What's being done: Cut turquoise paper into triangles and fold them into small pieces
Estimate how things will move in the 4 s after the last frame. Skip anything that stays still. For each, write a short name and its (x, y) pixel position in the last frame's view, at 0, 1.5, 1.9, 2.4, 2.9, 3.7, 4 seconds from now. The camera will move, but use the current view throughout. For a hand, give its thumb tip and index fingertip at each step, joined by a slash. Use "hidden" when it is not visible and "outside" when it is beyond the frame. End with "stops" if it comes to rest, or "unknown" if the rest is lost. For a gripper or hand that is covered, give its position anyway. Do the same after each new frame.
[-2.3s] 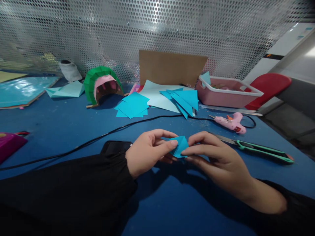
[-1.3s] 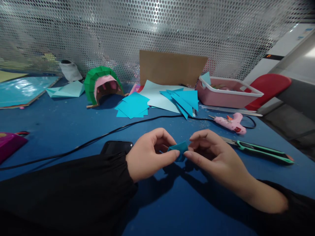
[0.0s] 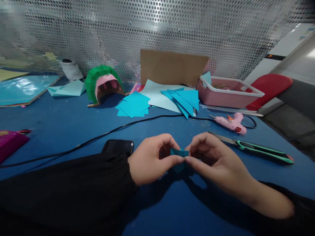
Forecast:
small folded turquoise paper: (180, 157) (180, 153) (180, 156) (182, 157) (182, 157) (187, 154) (188, 154)
left hand: (184, 159)/(178, 155) (185, 163)/(174, 164) (185, 169)/(179, 172) (187, 169)/(185, 170) (196, 169)/(189, 167) (189, 163)/(181, 163) (193, 162)/(180, 165)
right hand: (188, 157)/(193, 152) (188, 157)/(187, 158) (190, 157)/(188, 158) (197, 161)/(186, 160) (200, 160)/(186, 160) (193, 158)/(194, 162) (192, 156)/(193, 162)

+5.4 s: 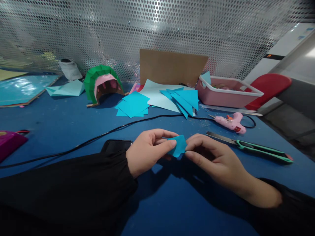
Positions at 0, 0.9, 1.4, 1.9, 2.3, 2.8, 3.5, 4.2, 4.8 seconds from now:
small folded turquoise paper: (179, 146) (180, 147) (180, 151) (177, 163) (181, 149) (181, 156) (180, 153) (180, 155) (181, 161)
left hand: (178, 142)/(180, 139) (192, 156)/(180, 148) (187, 156)/(176, 150) (181, 168)/(181, 156) (179, 147)/(172, 142) (184, 160)/(175, 146) (186, 157)/(175, 140) (184, 162)/(177, 144) (183, 169)/(180, 149)
right hand: (187, 152)/(186, 155) (186, 155)/(192, 156) (183, 159)/(185, 163) (182, 161)/(188, 167) (184, 159)/(189, 156) (188, 151)/(187, 151) (190, 154)/(185, 155) (187, 155)/(190, 159) (190, 153)/(191, 165)

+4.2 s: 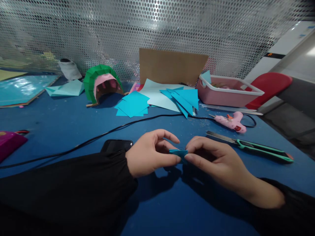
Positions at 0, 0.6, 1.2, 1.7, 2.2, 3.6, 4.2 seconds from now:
small folded turquoise paper: (180, 155) (181, 161) (177, 158) (176, 159) (177, 155) (182, 150) (169, 147)
left hand: (183, 162)/(177, 144) (183, 169)/(180, 150) (181, 166)/(180, 152) (183, 171)/(182, 156) (182, 167)/(180, 152) (191, 160)/(183, 152) (177, 150)/(170, 146)
right hand: (187, 155)/(189, 159) (189, 153)/(191, 165) (188, 159)/(184, 162) (189, 160)/(184, 163) (188, 161)/(181, 165) (190, 147)/(192, 157) (181, 155)/(181, 160)

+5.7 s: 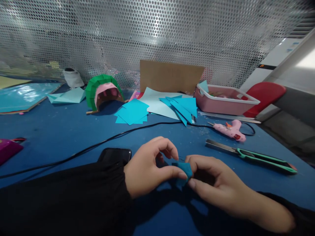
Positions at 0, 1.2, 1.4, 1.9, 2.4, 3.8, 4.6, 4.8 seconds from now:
small folded turquoise paper: (183, 171) (185, 169) (186, 171) (186, 167) (188, 164) (187, 164) (189, 168) (189, 166)
left hand: (187, 174)/(176, 162) (180, 175)/(187, 166) (180, 175)/(188, 167) (180, 173)/(186, 163) (181, 171)/(185, 162) (181, 168)/(183, 154) (184, 176)/(183, 156) (191, 181)/(186, 157)
right hand: (188, 182)/(196, 187) (188, 178)/(193, 187) (190, 177)/(195, 187) (192, 171)/(190, 168) (197, 169)/(193, 166) (195, 171)/(191, 169) (191, 171)/(199, 168) (192, 169)/(200, 167)

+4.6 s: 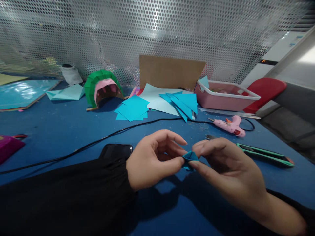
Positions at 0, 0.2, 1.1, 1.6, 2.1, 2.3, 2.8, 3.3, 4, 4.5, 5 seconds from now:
small folded turquoise paper: (190, 159) (190, 157) (180, 144) (184, 149) (184, 150) (185, 152) (185, 155) (185, 154) (187, 161) (181, 150) (180, 151)
left hand: (186, 166)/(184, 147) (192, 170)/(188, 148) (181, 147)/(176, 146) (182, 155)/(181, 152) (181, 158)/(181, 151) (182, 159)/(183, 153) (185, 160)/(182, 158) (184, 160)/(184, 158) (190, 166)/(185, 161) (186, 161)/(174, 148) (181, 157)/(181, 149)
right hand: (193, 161)/(201, 157) (193, 159)/(202, 157) (190, 158)/(197, 156) (192, 158)/(190, 149) (191, 159)/(188, 150) (192, 160)/(188, 152) (191, 160)/(189, 157) (188, 156)/(190, 160) (189, 164)/(192, 168) (186, 157)/(185, 156) (184, 156)/(185, 155)

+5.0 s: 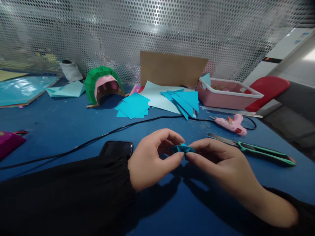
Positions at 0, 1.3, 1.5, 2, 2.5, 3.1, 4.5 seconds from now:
left hand: (184, 155)/(184, 147) (182, 145)/(183, 143) (185, 150)/(185, 148) (188, 157)/(190, 156) (185, 157)/(183, 154) (188, 157)/(185, 150) (183, 153)/(178, 136)
right hand: (187, 155)/(188, 154) (190, 150)/(186, 149) (187, 155)/(186, 147) (189, 159)/(192, 163) (192, 149)/(192, 151) (191, 153)/(192, 158) (189, 158)/(194, 163)

